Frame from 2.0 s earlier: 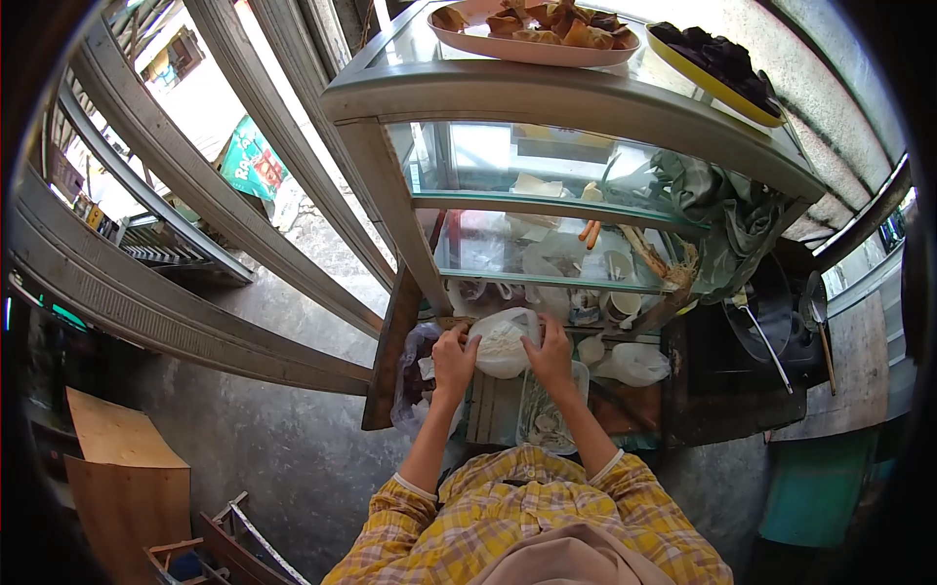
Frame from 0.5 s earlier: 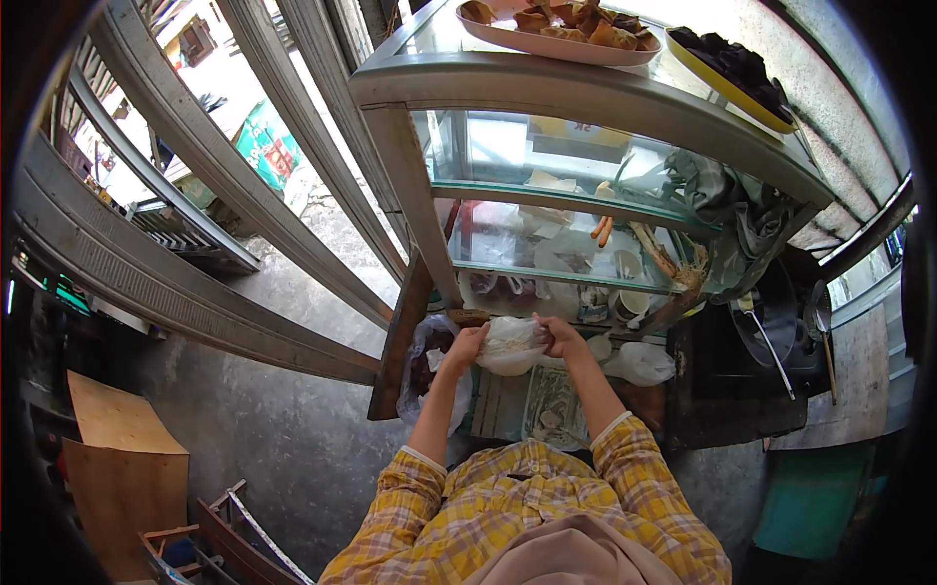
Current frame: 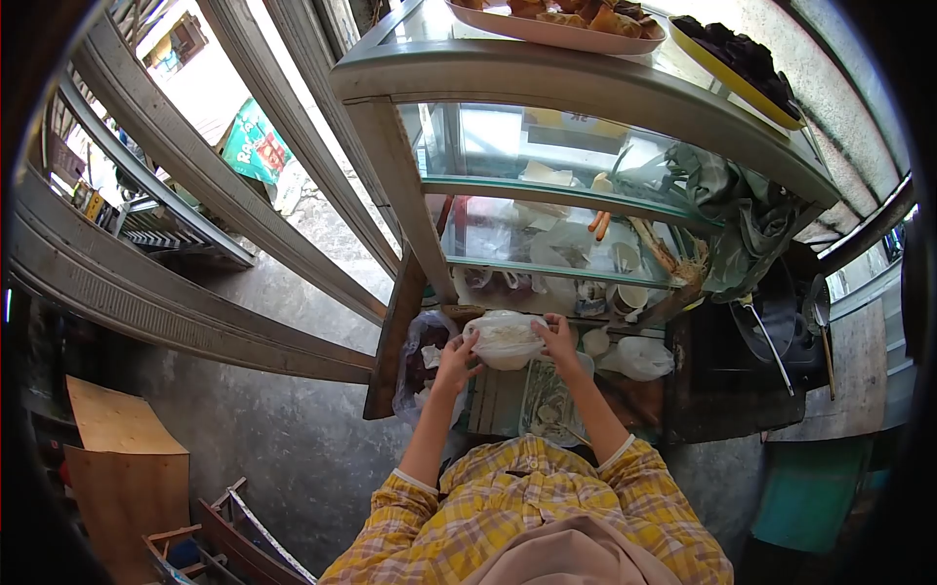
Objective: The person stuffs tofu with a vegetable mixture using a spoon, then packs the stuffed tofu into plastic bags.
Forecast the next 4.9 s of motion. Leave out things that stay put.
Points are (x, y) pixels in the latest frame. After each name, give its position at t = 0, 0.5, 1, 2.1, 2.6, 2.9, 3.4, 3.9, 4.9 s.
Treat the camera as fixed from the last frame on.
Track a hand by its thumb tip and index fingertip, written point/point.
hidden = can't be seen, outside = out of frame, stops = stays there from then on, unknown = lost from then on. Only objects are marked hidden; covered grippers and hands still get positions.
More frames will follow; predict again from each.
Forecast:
white plastic spoon: hidden hidden hidden hidden (659, 359) (658, 358) (669, 350) (516, 338) (512, 335)
left hand: (473, 331)/(475, 338) (460, 347)/(466, 343) (477, 326)/(476, 328) (447, 354)/(445, 354) (457, 349)/(459, 347) (456, 352)/(458, 350) (461, 352)/(460, 350) (484, 348)/(469, 340) (481, 352)/(471, 345)
right hand: (535, 320)/(543, 321) (541, 346)/(539, 339) (532, 319)/(531, 323) (666, 358)/(674, 353) (655, 354)/(654, 352) (676, 360)/(670, 358) (690, 360)/(683, 356) (526, 346)/(527, 341) (525, 345)/(524, 339)

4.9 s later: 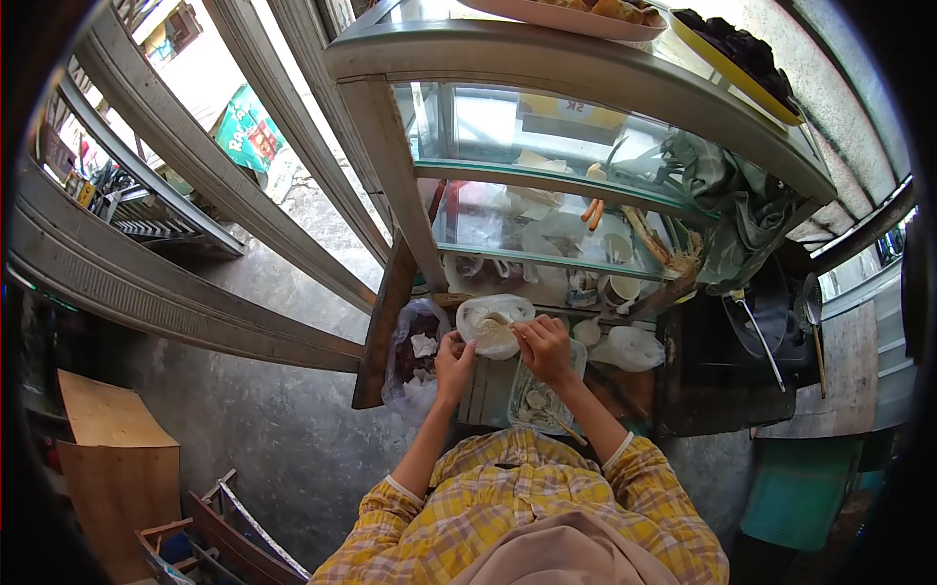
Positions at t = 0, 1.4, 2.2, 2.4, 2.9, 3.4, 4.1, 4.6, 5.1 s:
loose white plastic bag with a little flour: (631, 348) (631, 348) (640, 352) (636, 354) (640, 351) (592, 401) (456, 432) (451, 400) (426, 401)
white plastic spoon: (504, 323) (679, 362) hidden hidden hidden (641, 353) (508, 422) (488, 397) (450, 413)
left hand: (471, 341)/(461, 333) (526, 364)/(523, 359) (613, 376)/(617, 375) (611, 381)/(616, 379) (629, 376)/(634, 370) (496, 364)/(514, 351) (428, 436)/(439, 402) (440, 402)/(441, 389) (414, 401)/(417, 382)
right hand: (517, 334)/(516, 328) (694, 376)/(686, 371) (673, 358)/(672, 354) (666, 360)/(665, 356) (674, 344)/(669, 343) (636, 352)/(627, 353) (509, 427)/(500, 420) (502, 381)/(498, 387) (470, 414)/(467, 411)

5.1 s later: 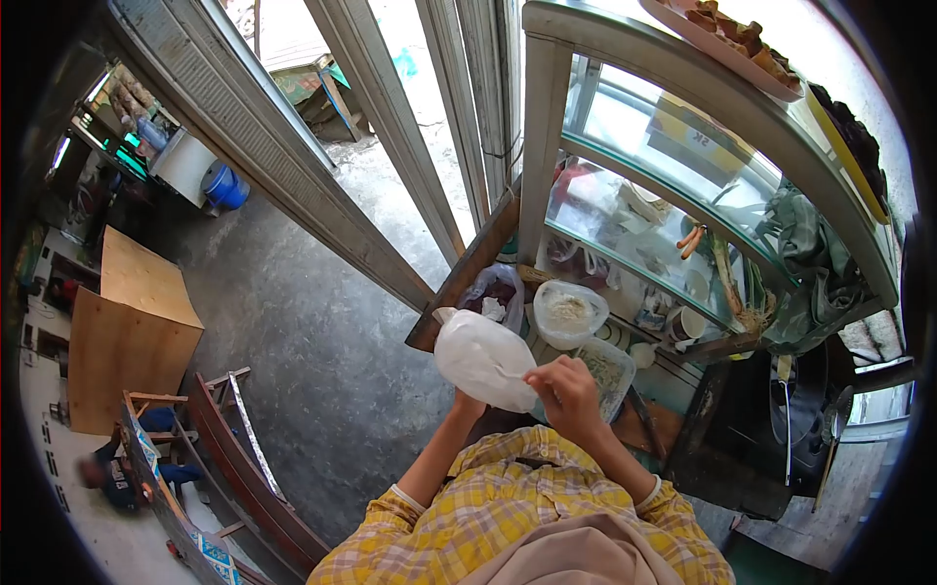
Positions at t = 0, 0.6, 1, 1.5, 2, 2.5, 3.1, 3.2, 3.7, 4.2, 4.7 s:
loose white plastic bag with a little flour: (483, 360) (538, 346) (551, 372) (543, 379) (527, 377) (520, 373) (532, 370) (542, 375) (542, 382) (514, 413) (507, 390)
white plastic spoon: (512, 374) (578, 365) (591, 383) (596, 397) (602, 401) (578, 417) (603, 411) (587, 407) (561, 384) (587, 379) (613, 373)
left hand: (470, 357)/(478, 341) (498, 334)/(507, 329) (509, 363)/(522, 358) (503, 374)/(521, 364) (489, 375)/(510, 363) (483, 372)/(505, 356) (503, 371)/(519, 353) (508, 371)/(525, 353) (500, 380)/(518, 362) (498, 411)/(480, 391) (482, 395)/(474, 386)
right hand: (531, 382)/(529, 377) (583, 360)/(570, 363) (598, 382)/(585, 388) (626, 399)/(613, 399) (647, 413)/(634, 412) (593, 438)/(590, 432) (645, 435)/(639, 431) (619, 432)/(616, 427) (573, 391)/(564, 386) (527, 402)/(522, 400) (601, 377)/(597, 367)

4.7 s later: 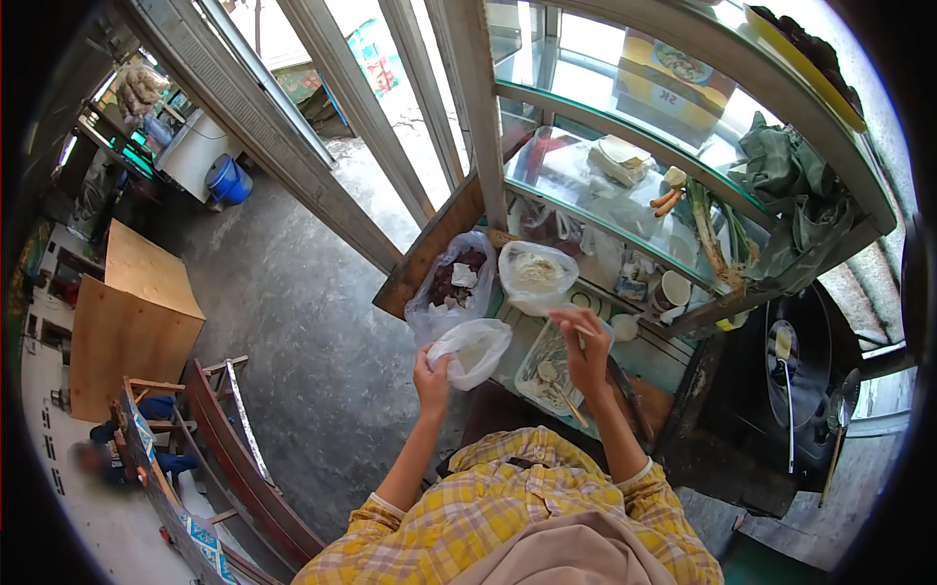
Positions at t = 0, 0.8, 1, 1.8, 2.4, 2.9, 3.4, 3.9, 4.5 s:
white plastic spoon: (575, 326) (549, 288) stops
left hand: (445, 355)/(438, 347) (459, 360)/(453, 349) (439, 363)/(447, 354) (439, 368)/(430, 358) (441, 363)/(460, 357) (446, 353)/(435, 343) (460, 367)/(475, 364) (452, 369)/(449, 338) (459, 374)/(457, 339)
right hand: (559, 326)/(553, 315) (506, 341)/(518, 319) (505, 344)/(506, 329) (504, 342)/(502, 330) (499, 336)/(486, 347) (499, 348)/(505, 329) (495, 350)/(496, 341) (485, 378)/(485, 342) (494, 367)/(494, 360)

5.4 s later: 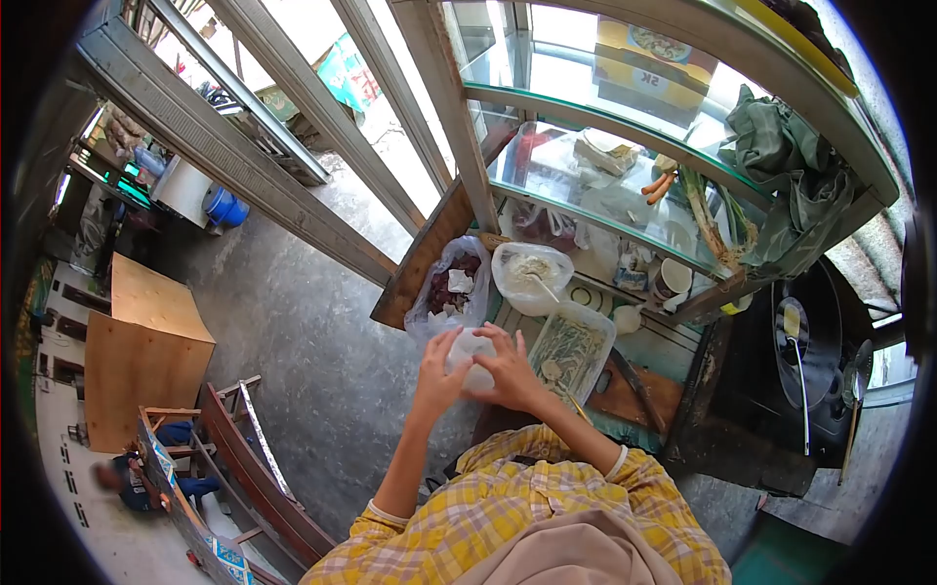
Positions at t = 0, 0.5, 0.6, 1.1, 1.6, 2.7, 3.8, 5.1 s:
loose white plastic bag with a little flour: (471, 358) (463, 336) (463, 337) (477, 339) (480, 357) (481, 357) (474, 353) (482, 363)
white plastic spoon: (545, 287) (545, 287) (545, 287) (545, 287) (545, 291) (501, 359) (494, 348) (511, 345)
left hand: (464, 362)/(456, 330) (437, 363)/(432, 352) (435, 358)/(429, 351) (450, 349)/(438, 334) (458, 363)/(454, 350) (467, 373)/(460, 335) (455, 340)/(466, 321) (457, 354)/(470, 330)
right hand: (471, 388)/(472, 361) (473, 356)/(479, 342) (471, 357)/(479, 343) (458, 374)/(457, 362) (539, 305)/(542, 283) (502, 362)/(498, 355) (494, 347)/(498, 351) (507, 340)/(500, 352)

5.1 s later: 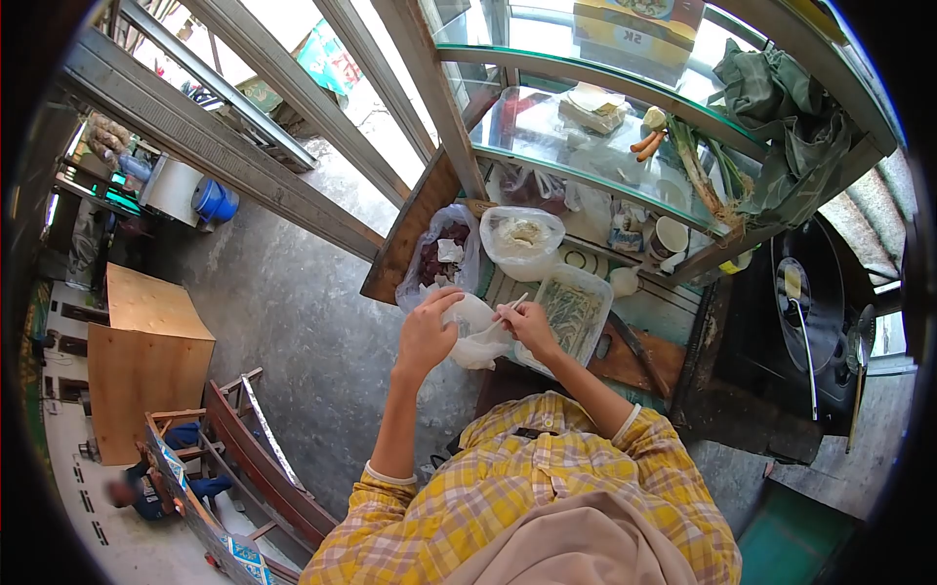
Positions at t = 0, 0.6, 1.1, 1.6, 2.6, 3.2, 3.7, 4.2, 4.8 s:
loose white plastic bag with a little flour: (474, 331) (470, 324) (467, 320) (468, 321) (477, 316) (474, 322) (469, 300) (445, 298) (466, 295)
white plastic spoon: (505, 312) (518, 305) (563, 339) (550, 349) (498, 319) (497, 306) (490, 296) (473, 298) (491, 298)
left hand: (448, 322)/(460, 297) (447, 327)/(455, 296) (443, 323)/(449, 293) (445, 323)/(452, 294) (458, 330)/(477, 292) (457, 294)/(476, 279) (470, 290)/(463, 250) (464, 347)/(454, 308) (492, 335)/(462, 295)
right hand: (500, 306)/(494, 319) (542, 285)/(530, 297) (576, 329)/(573, 334) (562, 358)/(562, 356) (499, 326)/(498, 319) (482, 315)/(487, 320) (481, 299)/(479, 302) (475, 288)/(468, 294) (478, 305)/(482, 295)

